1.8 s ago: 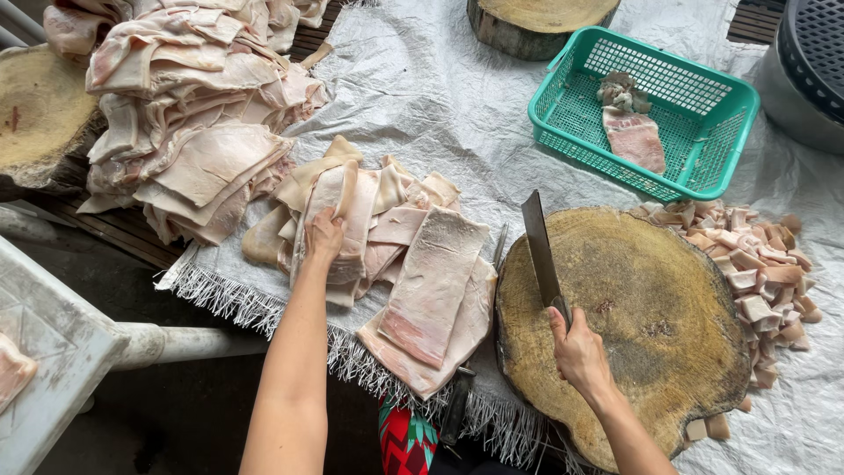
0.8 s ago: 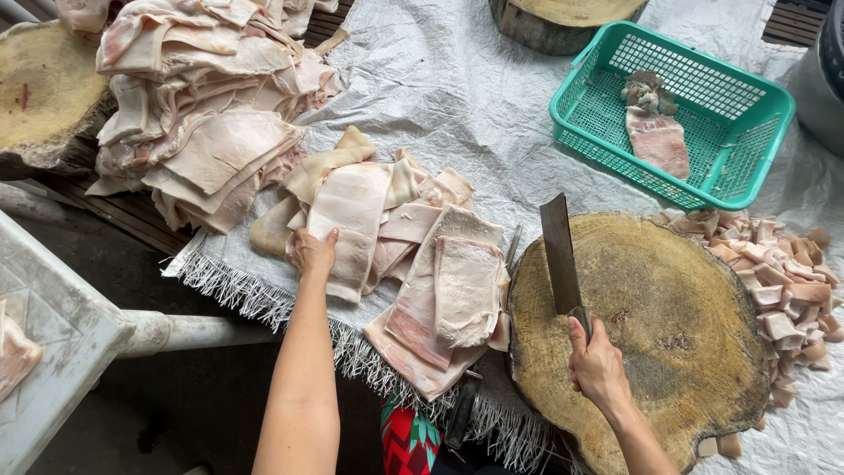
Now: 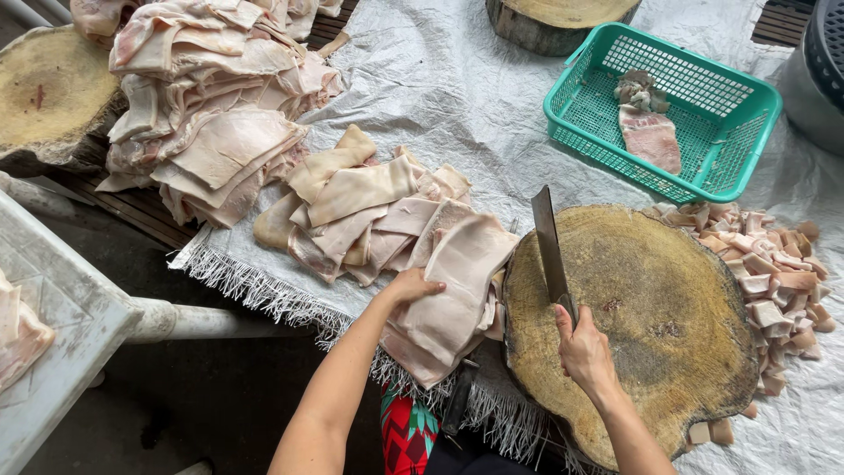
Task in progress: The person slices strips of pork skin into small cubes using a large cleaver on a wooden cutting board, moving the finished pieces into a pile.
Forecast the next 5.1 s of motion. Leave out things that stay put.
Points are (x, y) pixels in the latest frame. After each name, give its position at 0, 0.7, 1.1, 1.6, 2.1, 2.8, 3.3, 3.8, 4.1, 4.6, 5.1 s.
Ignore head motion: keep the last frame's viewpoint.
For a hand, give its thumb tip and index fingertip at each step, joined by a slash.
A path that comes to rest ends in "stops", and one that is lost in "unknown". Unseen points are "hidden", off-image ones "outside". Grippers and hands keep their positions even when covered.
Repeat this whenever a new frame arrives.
large cleaver: (550, 253) (550, 261) (550, 253) (546, 254) (550, 255) (548, 256) (548, 255) (547, 260) (554, 261) (634, 281) (623, 270)
pork skin sheet with red patches: (361, 190) (370, 191) (360, 177) (452, 282) (452, 278) (452, 278) hidden hidden hidden hidden hidden
wide pale pork skin sheet: hidden hidden hidden (345, 221) (354, 207) (374, 220) (434, 273) (437, 280) stops
pink pork skin strip: hidden (406, 216) (406, 216) (406, 216) (406, 216) (406, 216) (406, 216) (415, 201) (412, 173) (548, 296) (554, 306)
left hand: (448, 288)/(440, 283) (366, 178)/(355, 160) (351, 174)/(350, 170) (448, 253)/(439, 235) (367, 220)/(348, 201) (389, 234)/(394, 226) (407, 229)/(399, 184) (399, 200)/(398, 188) (414, 175)/(396, 159) (551, 303)/(515, 277) (418, 236)/(392, 205)
right hand: (559, 307)/(566, 320) (558, 317)/(567, 332) (559, 311)/(565, 323) (555, 310)/(562, 321) (558, 312)/(567, 326) (557, 316)/(566, 325) (557, 315)/(567, 324) (557, 322)/(565, 332) (561, 321)/(566, 334) (630, 336)/(619, 359) (617, 329)/(623, 347)

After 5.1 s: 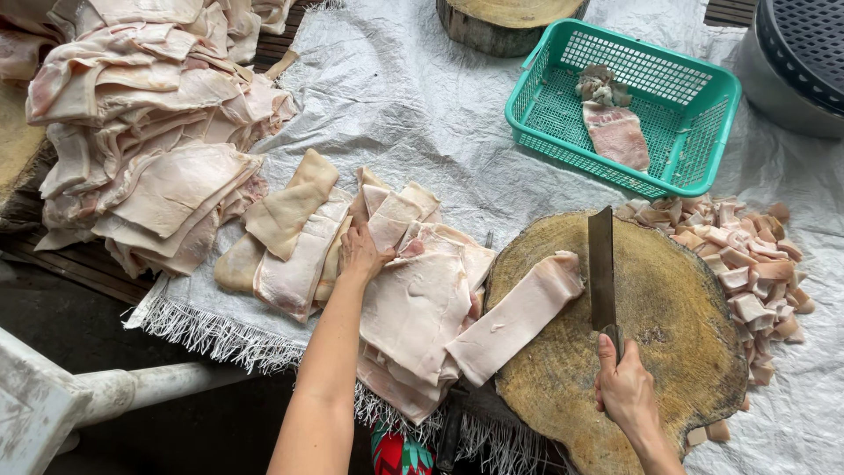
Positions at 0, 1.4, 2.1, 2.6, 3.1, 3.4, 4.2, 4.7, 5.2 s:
creased pork skin strip: (390, 224) (504, 330) stops
long pink pork skin strip: hidden hidden (380, 247) (324, 225) (433, 318) (429, 334) stops
pale pink pork skin strip: hidden hidden hidden hidden hidden hidden (395, 245) (413, 233) (438, 189)
left hand: (394, 254)/(364, 225) (429, 237)/(420, 218) (390, 263)/(375, 256) (319, 214)/(323, 209) (451, 287)/(442, 252) (385, 239)/(377, 226) (401, 231)/(394, 239) (429, 241)/(414, 264) (414, 152)/(455, 173)

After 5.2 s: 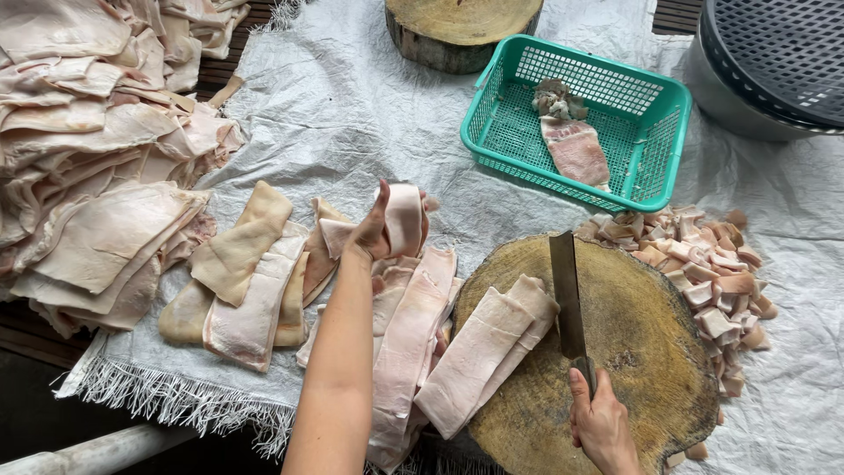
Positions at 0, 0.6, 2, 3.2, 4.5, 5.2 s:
large cleaver: (568, 302) (568, 299) (664, 375) (652, 406) (642, 457) (622, 369)
pale pink pork skin strip: (404, 219) (406, 273) (516, 401) stops
thin pork skin trimming: hidden hidden (503, 293) (654, 386) (634, 395) (625, 399)
left hand: (379, 179)/(423, 197) (400, 302)/(417, 285) (499, 280)/(510, 275) (599, 388)/(615, 382) (583, 394)/(590, 381) (587, 423)/(591, 414)
right hand: (572, 368)/(579, 382) (574, 367)/(576, 378) (685, 458)/(668, 470) outside outside (632, 440)/(638, 449)

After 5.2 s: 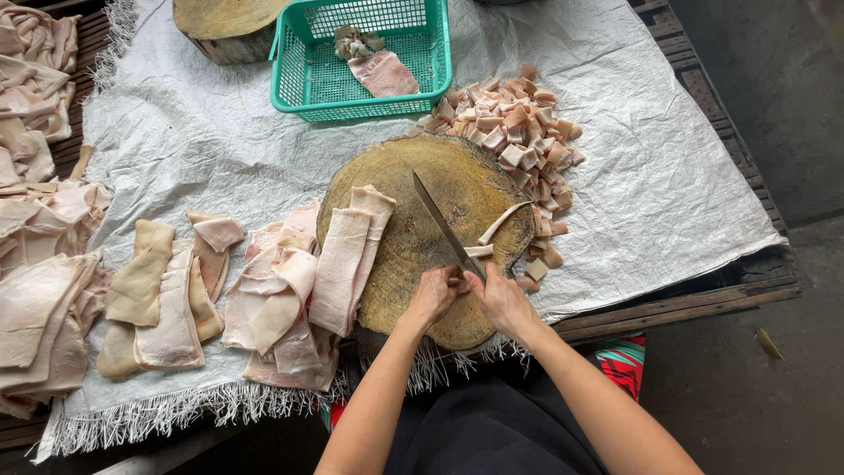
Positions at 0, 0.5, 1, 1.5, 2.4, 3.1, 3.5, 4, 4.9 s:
large cleaver: (444, 224) (531, 226) (540, 231) (536, 226) (511, 243) (514, 240) (513, 242) (475, 246) (447, 242)
pink pork skin strip: hidden hidden hidden hidden hidden (335, 296) (357, 296) (319, 281) (313, 278)
creased pork skin strip: (368, 247) (368, 247) (368, 247) (368, 247) (368, 247) (365, 251) (374, 279) (344, 276) (338, 265)
pale pink pork skin strip: (338, 270) (338, 270) (338, 270) (338, 270) (352, 274) (428, 277) stops
thin pork skin trimming: (477, 251) (482, 241) (496, 224) (496, 110) hidden hidden hidden hidden hidden
left hand: (457, 282)/(461, 275) (473, 265)/(463, 246) (488, 231)/(483, 221) (520, 124)/(487, 91) (356, 265)/(341, 256) (403, 253)/(393, 235) (380, 264)/(357, 266) (378, 280)/(351, 251) (392, 245)/(377, 224)
right hand: (467, 269)/(486, 277) (545, 287)/(538, 299) (549, 287)/(542, 304) (545, 286)/(542, 304) (532, 295)/(538, 313) (537, 293)/(543, 311) (535, 294)/(542, 312) (499, 299)/(510, 305) (473, 289)/(489, 297)

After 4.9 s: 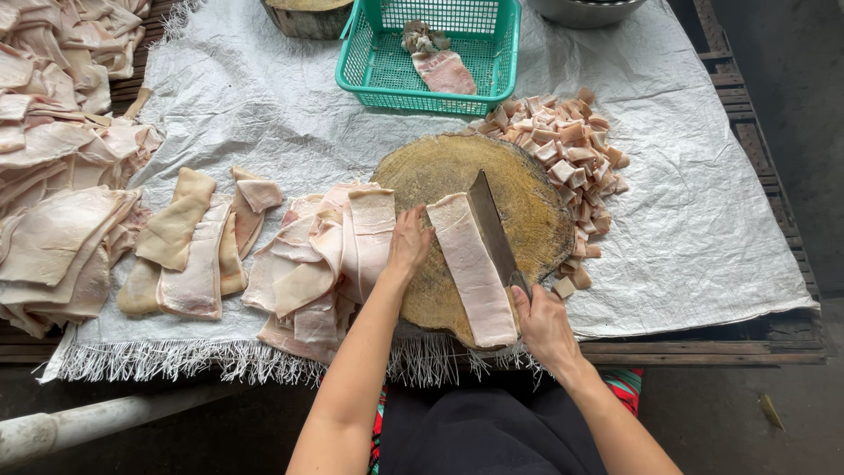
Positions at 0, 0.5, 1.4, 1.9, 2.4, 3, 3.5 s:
large cleaver: (494, 234) (472, 245) (449, 178) (439, 133) (494, 252) (486, 268) (468, 226)
left hand: (433, 229)/(423, 206) (447, 223)/(449, 199) (451, 227)/(447, 200) (452, 229)/(445, 209) (446, 240)/(447, 224) (440, 226)/(449, 216) (447, 228)/(455, 221)
right hand: (513, 283)/(524, 295) (489, 300)/(508, 309) (465, 228)/(483, 236) (462, 169)/(468, 189) (526, 311)/(537, 314) (510, 324)/(526, 325) (487, 278)/(506, 285)

